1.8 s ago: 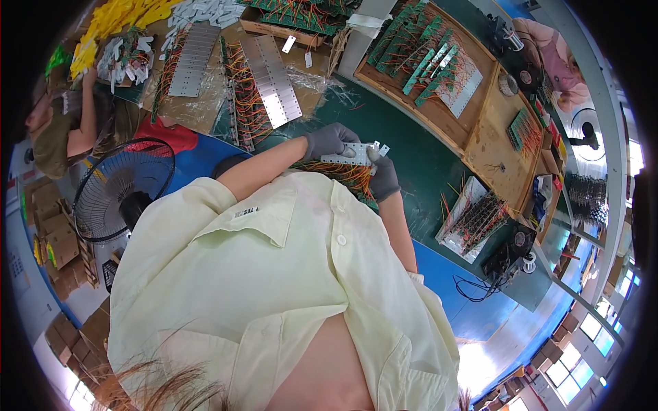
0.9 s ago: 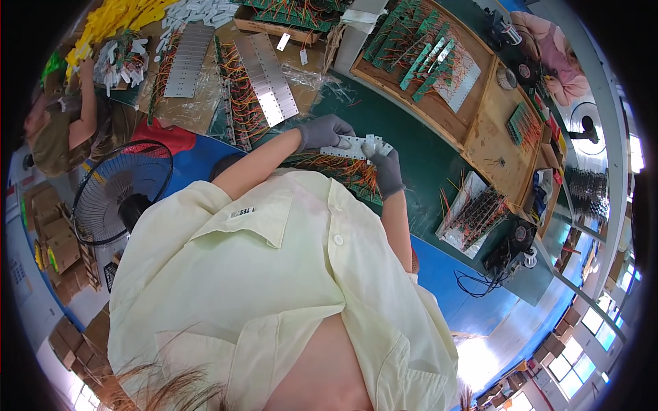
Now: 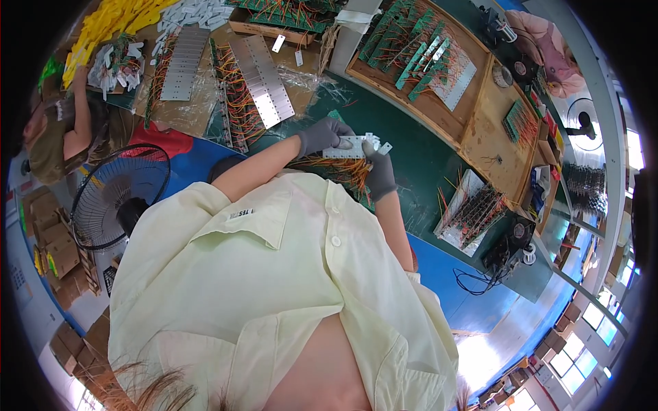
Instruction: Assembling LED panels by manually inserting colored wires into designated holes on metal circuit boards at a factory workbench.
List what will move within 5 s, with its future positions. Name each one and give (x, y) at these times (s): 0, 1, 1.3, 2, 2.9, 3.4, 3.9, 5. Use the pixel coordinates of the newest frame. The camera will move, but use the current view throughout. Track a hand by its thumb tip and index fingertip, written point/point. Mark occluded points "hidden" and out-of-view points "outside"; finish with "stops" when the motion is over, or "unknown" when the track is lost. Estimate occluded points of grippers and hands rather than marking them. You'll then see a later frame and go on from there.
left hand: (349, 151)/(357, 148) (350, 150)/(355, 147) (349, 140)/(344, 140) (351, 141)/(353, 135) (345, 143)/(344, 138) (352, 141)/(354, 132) (344, 142)/(345, 136) (342, 137)/(344, 134)

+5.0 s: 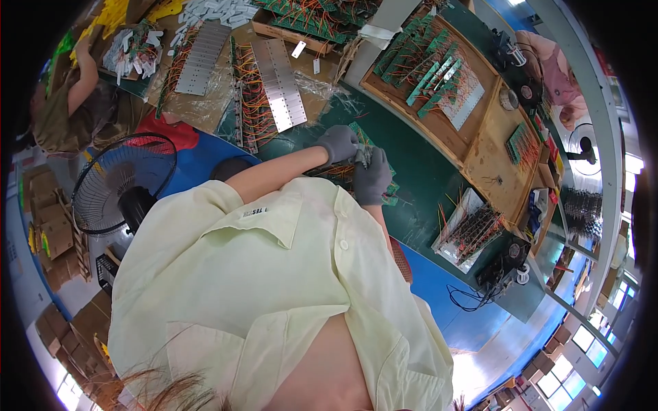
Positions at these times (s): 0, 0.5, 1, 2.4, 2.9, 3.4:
small LED boards wired to a green circuit strip: (362, 158) (361, 161) (364, 167) (293, 78) outside outside
left hand: (352, 148)/(354, 145) (355, 149)/(357, 149) (362, 152)/(362, 152) (230, 64)/(233, 44) (203, 61)/(205, 50) (215, 82)/(216, 76)
right hand: (363, 152)/(372, 148) (365, 155)/(369, 149) (367, 161)/(366, 151) (293, 61)/(295, 52) unknown

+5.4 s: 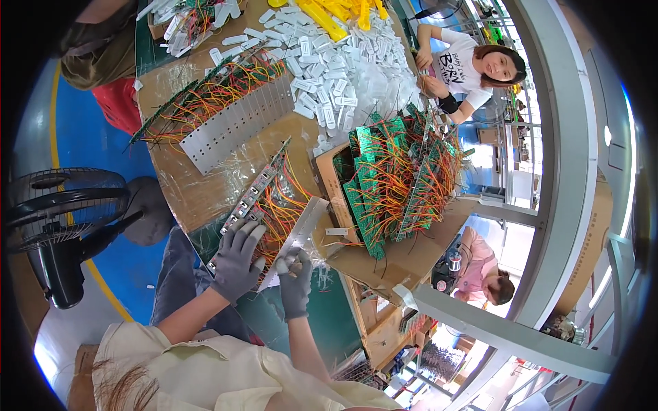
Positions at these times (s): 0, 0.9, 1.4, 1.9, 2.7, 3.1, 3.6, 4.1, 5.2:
metal LED panel with orange wires: (288, 236) (296, 253) (315, 273) (316, 285) (300, 278) (291, 268) (268, 269) (252, 329) (290, 310)
metal LED half-panel with orange wires: hidden hidden hidden hidden hidden hidden (339, 309) (354, 330) (314, 307)
left hand: (260, 259)/(263, 230) (255, 267)/(256, 237) (261, 251)/(253, 218) (268, 272)/(249, 235) (290, 284)/(295, 278) (287, 281)/(285, 273) (281, 277)/(269, 258) (240, 335)/(245, 314) (282, 309)/(298, 305)
right hand: (280, 264)/(300, 254) (301, 278)/(304, 268) (318, 305)/(325, 293) (317, 313)/(323, 302) (312, 287)/(307, 282) (301, 286)/(308, 281) (333, 328)/(339, 311) (371, 349)/(376, 342) (316, 320)/(326, 314)

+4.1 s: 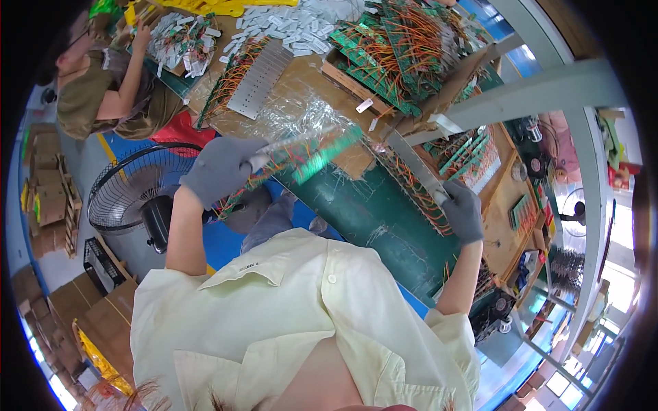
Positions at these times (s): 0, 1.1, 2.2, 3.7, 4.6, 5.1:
metal LED panel with orange wires: (283, 159) (351, 182) (366, 193) (365, 202) (358, 210) (362, 201)
metal LED half-panel with orange wires: (413, 177) (373, 174) hidden hidden hidden hidden
left hand: (267, 157)/(272, 146) (341, 179)/(356, 175) (381, 199)/(372, 189) (379, 198)/(380, 195) (380, 197)/(377, 193) (375, 193)/(389, 183)
right hand: (441, 195)/(444, 187) (384, 189)/(391, 182) (388, 193)/(389, 180) (402, 198)/(398, 197) (391, 196)/(393, 197) (387, 198)/(385, 195)

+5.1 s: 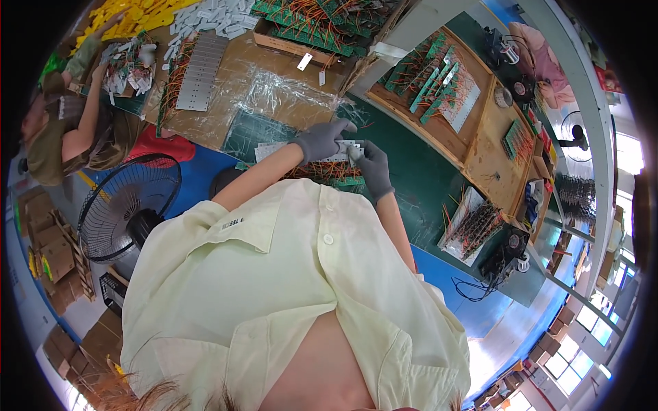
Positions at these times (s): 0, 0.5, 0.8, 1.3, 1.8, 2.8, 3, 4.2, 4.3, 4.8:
left hand: (339, 145)/(352, 131) (338, 153)/(345, 148) (341, 147)/(338, 144) (341, 145)/(349, 137) (332, 152)/(336, 144) (346, 145)/(348, 143) (342, 141)/(350, 131) (348, 151)/(349, 146) (348, 147)/(345, 141) (341, 144)/(348, 132)
right hand: (353, 147)/(351, 145) (354, 146)/(350, 145) (354, 143)/(357, 146) (370, 137)/(362, 136) (351, 145)/(350, 145) (363, 139)/(355, 138) (356, 137)/(354, 138) (358, 142)/(356, 140) (354, 140)/(359, 139) (348, 138)/(348, 139)

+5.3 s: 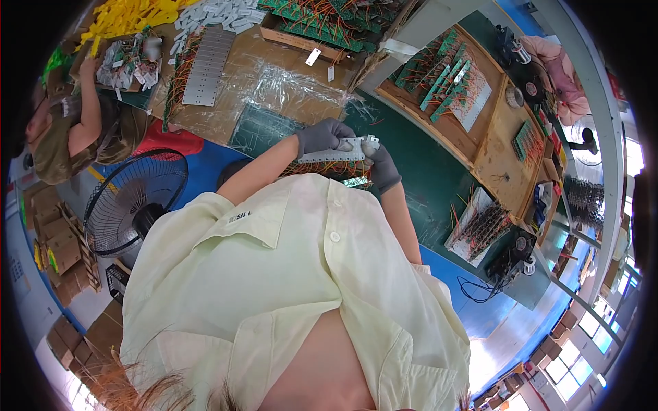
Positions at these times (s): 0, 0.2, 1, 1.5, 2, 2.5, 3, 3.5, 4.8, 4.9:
left hand: (347, 150)/(354, 145) (348, 146)/(347, 140) (341, 147)/(342, 141) (349, 144)/(344, 139) (349, 140)/(344, 136) (339, 145)/(337, 137) (345, 147)/(346, 142) (351, 147)/(356, 144) (348, 133)/(351, 131) (348, 132)/(351, 129)

